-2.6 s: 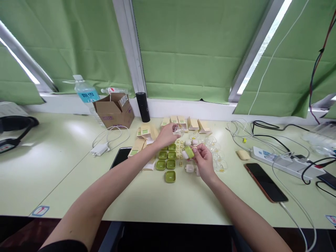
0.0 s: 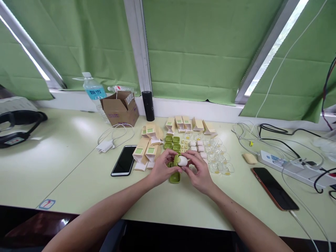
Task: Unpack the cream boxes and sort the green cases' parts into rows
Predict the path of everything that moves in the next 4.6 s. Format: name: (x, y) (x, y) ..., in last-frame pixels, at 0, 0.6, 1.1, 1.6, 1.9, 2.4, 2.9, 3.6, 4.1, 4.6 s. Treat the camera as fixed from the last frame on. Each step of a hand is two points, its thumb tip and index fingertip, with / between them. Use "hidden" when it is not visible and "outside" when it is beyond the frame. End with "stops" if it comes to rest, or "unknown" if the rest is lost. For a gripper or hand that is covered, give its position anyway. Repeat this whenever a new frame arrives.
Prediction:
green plastic case: (177, 161) (178, 160) (177, 162) (179, 162) (178, 159) (172, 151) (173, 153) (180, 157) (184, 157) (183, 159)
white cream pod: (183, 161) (183, 161) (183, 163) (185, 161) (187, 157) (195, 158) (194, 170) hidden hidden hidden
left hand: (185, 170)/(177, 157) (179, 163)/(181, 154) (179, 163)/(181, 157) (182, 167)/(183, 156) (181, 164)/(179, 153) (176, 157)/(173, 146) (178, 159)/(175, 147) (182, 164)/(176, 152) (177, 160)/(179, 156) (177, 159)/(179, 159)
right hand: (183, 166)/(180, 154) (185, 166)/(181, 155) (183, 167)/(180, 158) (185, 165)/(182, 157) (189, 159)/(189, 152) (195, 162)/(194, 154) (200, 183)/(193, 176) (184, 166)/(178, 149) (183, 163)/(185, 151) (182, 165)/(184, 153)

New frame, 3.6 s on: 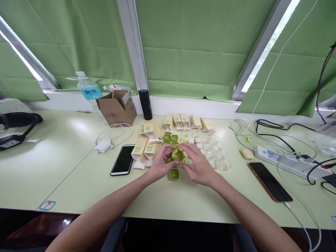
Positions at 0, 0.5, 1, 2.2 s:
left hand: (180, 161)/(174, 150) (175, 157)/(178, 154) (175, 157)/(177, 156) (181, 164)/(181, 148)
right hand: (182, 163)/(176, 147) (182, 160)/(183, 149) (180, 163)/(182, 151) (184, 163)/(181, 155)

